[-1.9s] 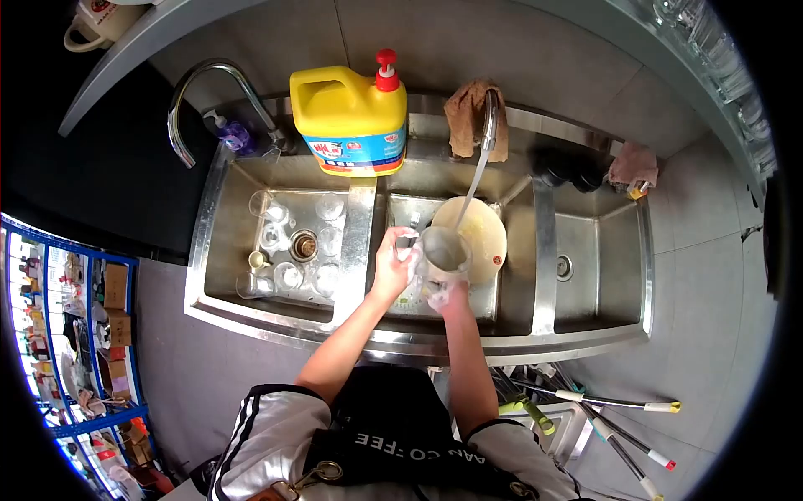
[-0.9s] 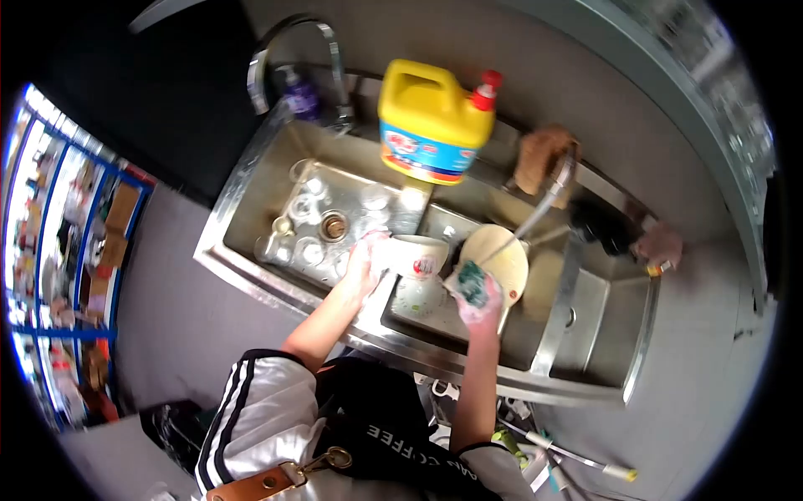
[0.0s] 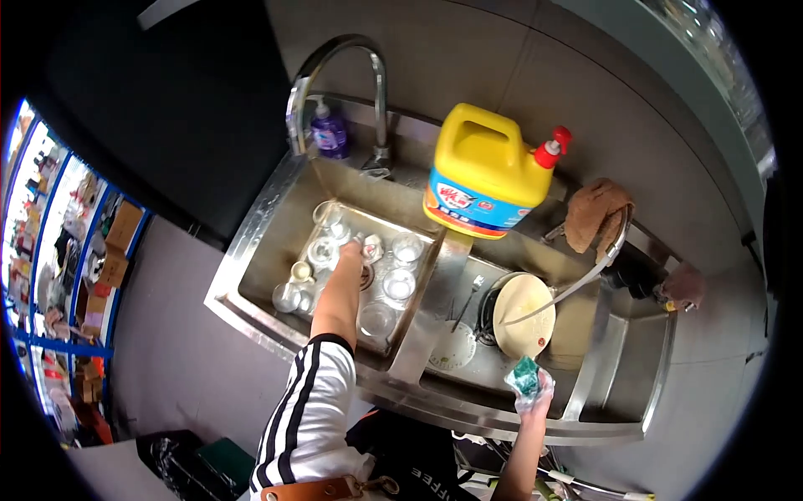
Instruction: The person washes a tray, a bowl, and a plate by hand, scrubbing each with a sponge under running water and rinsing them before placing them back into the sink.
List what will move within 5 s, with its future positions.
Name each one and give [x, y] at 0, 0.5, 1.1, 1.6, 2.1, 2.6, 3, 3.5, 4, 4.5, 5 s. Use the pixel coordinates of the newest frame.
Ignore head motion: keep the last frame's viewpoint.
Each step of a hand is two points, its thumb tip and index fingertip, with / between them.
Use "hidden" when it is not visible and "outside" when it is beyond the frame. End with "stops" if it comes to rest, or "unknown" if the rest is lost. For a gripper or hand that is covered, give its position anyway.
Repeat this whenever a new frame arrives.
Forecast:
white mug with red logo: [370, 248] [375, 238] [373, 236] [381, 236] stops
green and yellow sponge: [524, 376] [527, 377] [538, 367] [510, 323] [561, 379] [562, 388] [561, 394] [565, 400] [556, 399] stops
beige plate with red mark: [523, 316] [523, 316] [523, 316] [523, 316] [525, 318] [533, 319] [539, 319] [529, 351] [525, 360] [534, 352] [534, 352]
left hand: [357, 228]/[362, 233] [362, 232]/[350, 230] [381, 250]/[371, 242] [402, 305]/[398, 303] [509, 312]/[493, 298] [512, 316]/[504, 302] [517, 318]/[515, 315] [507, 336]/[505, 334] [503, 342]/[498, 343] [506, 314]/[498, 303] [510, 301]/[502, 291]
right hand: [544, 370]/[537, 366] [546, 374]/[542, 367] [558, 363]/[550, 358] [518, 322]/[518, 319] [568, 382]/[569, 375] [569, 392]/[571, 387] [569, 398]/[571, 393] [574, 405]/[577, 400] [566, 403]/[567, 398] stops

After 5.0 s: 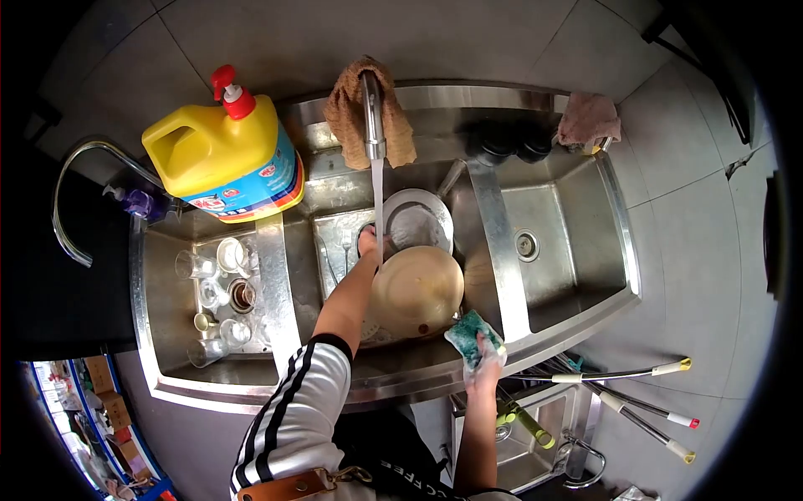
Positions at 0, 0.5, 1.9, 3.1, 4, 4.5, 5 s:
green and yellow sponge: [470, 336] [460, 338] [464, 324] [461, 331] [467, 327] [465, 324] [451, 318]
round gray plate: [415, 225] [404, 224] [407, 294] [437, 284] stops
gray rectangular tray: [386, 259] [386, 259] [386, 259] [380, 224] [352, 260] [413, 286] [409, 300]
left hand: [387, 239]/[375, 233] [372, 234]/[371, 231] [381, 278]/[378, 273] [348, 227]/[341, 222] [305, 249]/[296, 238] [382, 264]/[385, 261] [393, 245]/[388, 249]
right hand: [483, 335]/[484, 328] [472, 337]/[475, 331] [482, 323]/[477, 315] [474, 329]/[473, 322] [486, 324]/[481, 317] [483, 322]/[479, 312] [470, 316]/[465, 307]

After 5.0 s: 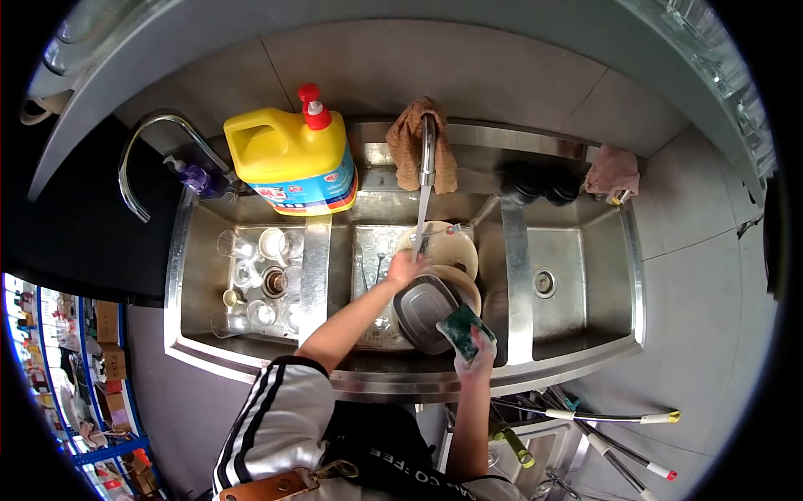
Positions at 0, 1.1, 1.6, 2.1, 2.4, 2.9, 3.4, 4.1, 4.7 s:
green and yellow sponge: [463, 329] [477, 326] [476, 332] [480, 344] [473, 336] [401, 316] [348, 320] [370, 308] [380, 286]
gray rectangular tray: [428, 313] [428, 313] [428, 313] [422, 316] [395, 309] [370, 317] [378, 307] [368, 308] [392, 310]
left hand: [425, 260]/[419, 263] [433, 179]/[432, 160] [431, 247]/[428, 236] [400, 299]/[400, 291] [361, 322]/[369, 304] [342, 347]/[347, 322] [348, 354]/[347, 317] [346, 354]/[343, 319] [367, 351]/[365, 318]
right hand: [480, 331]/[477, 322] [488, 327]/[487, 321] [489, 333]/[488, 326] [497, 347]/[492, 339] [479, 341]/[482, 327] [398, 329]/[405, 302] [344, 327]/[347, 306] [366, 325]/[376, 293] [369, 298]/[368, 293]

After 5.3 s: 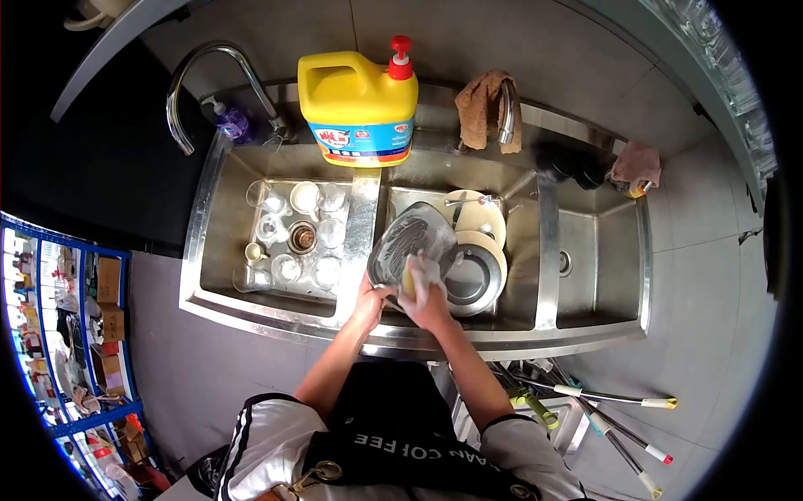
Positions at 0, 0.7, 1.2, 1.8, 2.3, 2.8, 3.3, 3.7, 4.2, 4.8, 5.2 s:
green and yellow sponge: [410, 278] [410, 296] [484, 257] [469, 254] [470, 244] [475, 240] [502, 235] [492, 224] [445, 226] [430, 232] [439, 236]
gray rectangular tray: [410, 254] [428, 244] [423, 240] [428, 263] [423, 257] [426, 248] [450, 242] [437, 247] [427, 254] [423, 226] [423, 230]
left hand: [394, 286]/[388, 262] [381, 251]/[391, 250] [386, 269]/[393, 250] [412, 278]/[427, 265] [418, 292]/[436, 283] [418, 271]/[431, 259] [403, 266]/[416, 228] [395, 213]/[420, 215] [414, 279]/[422, 261] [408, 251]/[413, 240] [400, 238]/[404, 230]
right hand: [405, 291]/[415, 258] [404, 309]/[407, 276] [471, 268]/[485, 251] [461, 253]/[465, 240] [469, 253]/[470, 242] [471, 257]/[476, 241] [492, 250]/[502, 235] [492, 241]/[499, 223] [439, 245]/[451, 213] [430, 248]/[445, 224] [436, 252]/[449, 228]

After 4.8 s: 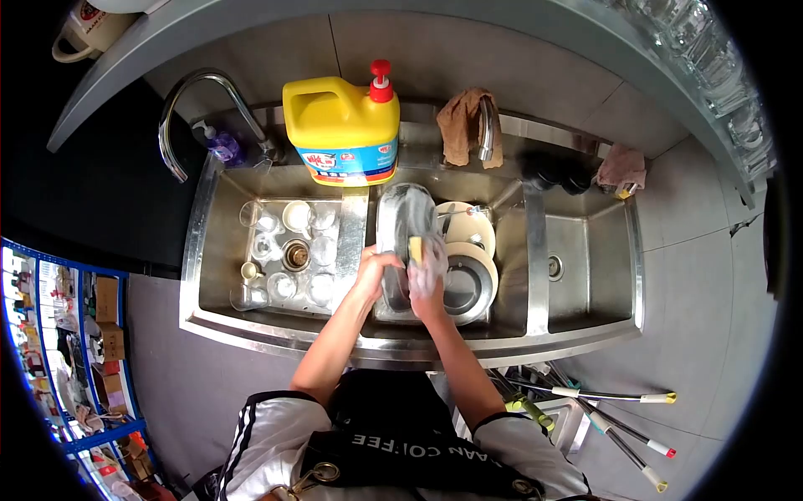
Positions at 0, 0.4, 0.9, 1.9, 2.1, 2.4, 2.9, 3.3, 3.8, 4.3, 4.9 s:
green and yellow sponge: [417, 249] [425, 252] [472, 240] [403, 258] [404, 288] [421, 291] [441, 271] [455, 257] [455, 279] [448, 291] [475, 302]
gray rectangular tray: [408, 245] [406, 250] [424, 258] [400, 261] [388, 269] [392, 267] [407, 258] [386, 271] [314, 254] [320, 254] [346, 233]
left hand: [397, 267]/[401, 256] [389, 255]/[392, 247] [398, 247]/[401, 243] [411, 254]/[426, 251] [400, 255]/[415, 253] [394, 245]/[404, 247] [392, 231]/[413, 225] [341, 271]/[339, 263] [282, 277]/[284, 274] [286, 275]/[289, 273] [314, 251]/[320, 252]
right hand: [417, 264]/[430, 240] [424, 267]/[435, 244] [457, 253]/[463, 237] [400, 276]/[409, 250] [401, 300]/[409, 273] [417, 302]/[425, 279] [457, 299]/[450, 286] [442, 271]/[445, 254] [456, 273]/[450, 265] [453, 282]/[443, 276] [481, 295]/[473, 287]

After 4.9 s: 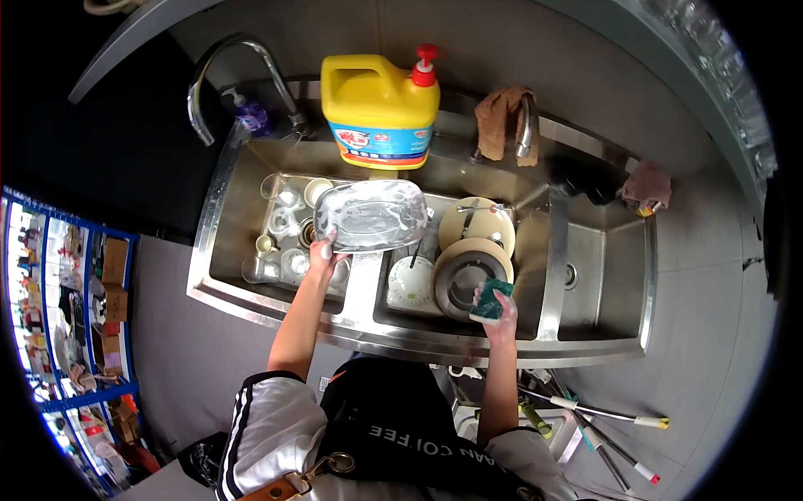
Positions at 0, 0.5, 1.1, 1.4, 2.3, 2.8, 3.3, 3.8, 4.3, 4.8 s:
green and yellow sponge: [492, 299] [495, 299] [495, 300] [483, 297] [482, 301] [500, 309] [509, 309] [521, 323] [518, 324] [499, 243]
round gray plate: [468, 286] [468, 286] [468, 286] [468, 286] [468, 286] [468, 286] [468, 286] [474, 286] [480, 290] [493, 265]
gray rectangular tray: [370, 215] [371, 216] [325, 232] [271, 242] [331, 239] [370, 216] stops
left hand: [336, 230]/[341, 232] [334, 232]/[336, 232] [286, 250]/[286, 252] [248, 261]/[250, 262] [292, 258]/[291, 256] [336, 237]/[334, 238] [429, 280]/[430, 266] [458, 269]/[454, 255] [466, 280]/[468, 274] [466, 281]/[472, 265]
right hand: [499, 293]/[492, 284] [503, 293]/[496, 284] [504, 291]/[495, 282] [492, 286]/[483, 278] [490, 291]/[482, 284] [509, 301]/[500, 292] [518, 303]/[510, 294] [530, 317]/[526, 309] [527, 317]/[522, 310] [488, 256]/[504, 234]

